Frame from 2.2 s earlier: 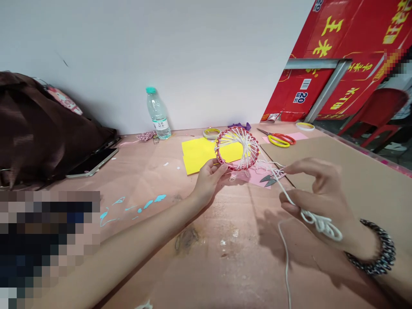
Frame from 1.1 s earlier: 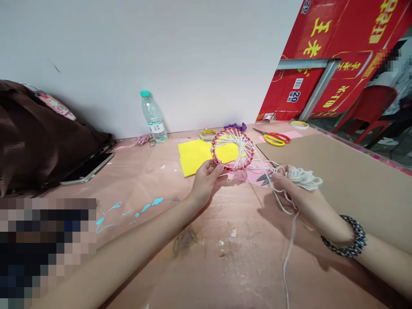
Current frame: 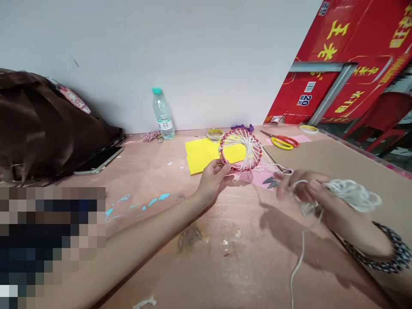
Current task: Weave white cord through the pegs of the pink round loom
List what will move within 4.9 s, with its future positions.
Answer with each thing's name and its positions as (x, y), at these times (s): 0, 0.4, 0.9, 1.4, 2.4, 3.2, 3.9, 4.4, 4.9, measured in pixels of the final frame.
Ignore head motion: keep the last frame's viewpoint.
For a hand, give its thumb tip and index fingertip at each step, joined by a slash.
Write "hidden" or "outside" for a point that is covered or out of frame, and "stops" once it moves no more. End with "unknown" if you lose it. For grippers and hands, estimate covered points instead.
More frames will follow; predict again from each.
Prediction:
pink round loom: (240, 150) (241, 150) (241, 150) (241, 150) (242, 151) (240, 151) (240, 151) (250, 158) (255, 161)
white cord: (341, 196) (282, 185) (321, 183) (322, 203) (338, 175) (294, 182) (315, 182) (305, 180) (300, 182)
left hand: (233, 164)/(229, 162) (233, 165)/(229, 162) (233, 165)/(230, 163) (233, 164)/(229, 162) (233, 164)/(230, 162) (233, 164)/(229, 161) (232, 164)/(229, 162) (236, 167)/(233, 164) (242, 175)/(238, 168)
right hand: (309, 183)/(310, 206) (267, 184)/(272, 193) (295, 171)/(299, 186) (291, 181)/(293, 186) (308, 157)/(313, 176) (274, 178)/(279, 187) (284, 174)/(286, 187) (284, 171)/(286, 182) (275, 175)/(277, 181)

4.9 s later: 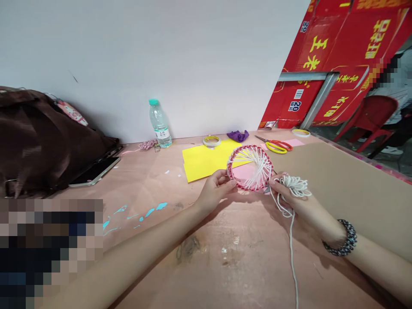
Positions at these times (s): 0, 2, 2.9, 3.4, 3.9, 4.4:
pink round loom: (250, 167) (226, 152) (236, 157) (228, 157) (234, 160) (251, 169)
white cord: (294, 186) (242, 213) (240, 216) (238, 215) (244, 216) (249, 220)
left hand: (239, 182)/(235, 174) (225, 170)/(216, 162) (238, 180)/(225, 168) (236, 177)/(232, 174) (239, 180)/(228, 173) (250, 194)/(239, 179)
right hand: (269, 180)/(273, 186) outside (257, 213)/(258, 219) (251, 254)/(251, 266) (268, 204)/(268, 206) (263, 208)/(263, 209)

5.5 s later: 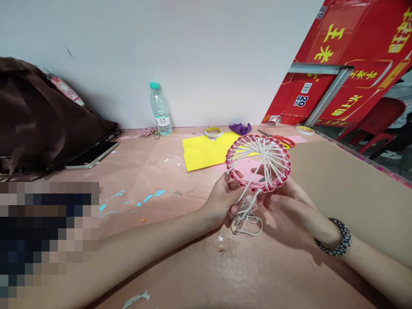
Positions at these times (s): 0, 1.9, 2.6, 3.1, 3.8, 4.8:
pink round loom: (258, 163) (230, 143) (256, 161) stops
white cord: (246, 219) (238, 202) (241, 209) (242, 207) stops
left hand: (253, 187)/(244, 180) (229, 163)/(221, 158) (248, 188)/(240, 176) (247, 185)/(239, 174) (245, 184)/(238, 173) (243, 185)/(240, 175)
right hand: (268, 193)/(262, 174) outside (271, 187)/(272, 192) (274, 180)/(274, 185) (271, 183)/(267, 175) (275, 173)/(274, 175)

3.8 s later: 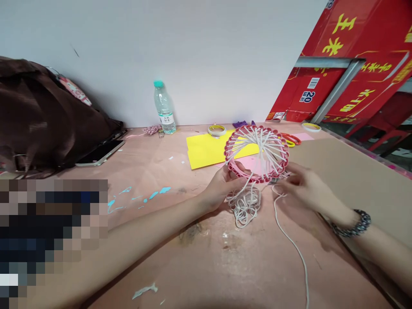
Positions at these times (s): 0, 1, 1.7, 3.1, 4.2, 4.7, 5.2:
right hand: (276, 181)/(272, 173) (280, 171)/(279, 172) (269, 185)/(268, 179) (277, 175)/(276, 172) (272, 190)/(267, 175) (267, 191)/(264, 189) (266, 197)/(267, 195)

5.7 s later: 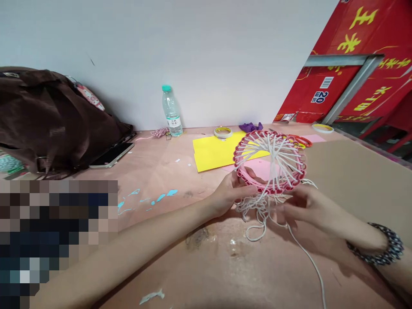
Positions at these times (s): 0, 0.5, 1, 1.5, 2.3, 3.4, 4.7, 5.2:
white cord: (259, 209) (259, 210) (260, 209) (261, 207) (281, 196) hidden hidden (285, 196)
left hand: (261, 191)/(254, 177) (260, 192)/(254, 178) (259, 190)/(254, 177) (259, 188)/(253, 177) stops
right hand: (277, 200)/(271, 198) (277, 202)/(276, 209) (279, 199)/(276, 207) (280, 200)/(281, 208) (303, 175)/(301, 172) unknown

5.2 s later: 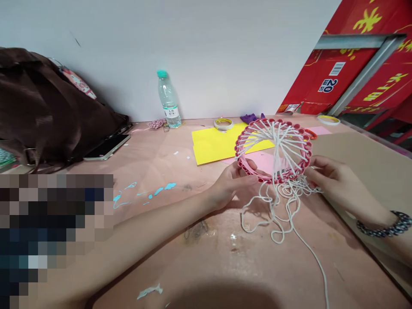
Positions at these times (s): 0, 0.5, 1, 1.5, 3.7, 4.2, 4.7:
pink round loom: (274, 151) (277, 152) (276, 153) (277, 153) (262, 148) (265, 151) (268, 153)
white cord: (291, 191) (297, 189) (286, 199) (299, 188) (302, 180) stops
left hand: (261, 180)/(255, 169) (262, 182)/(257, 170) (261, 182)/(256, 169) (259, 180)/(258, 170) (258, 172)/(248, 164) (259, 176)/(250, 167) (264, 178)/(254, 167)
right hand: (297, 169)/(296, 171) (308, 166)/(308, 172) (286, 195)/(282, 198) (306, 164)/(307, 171) unknown

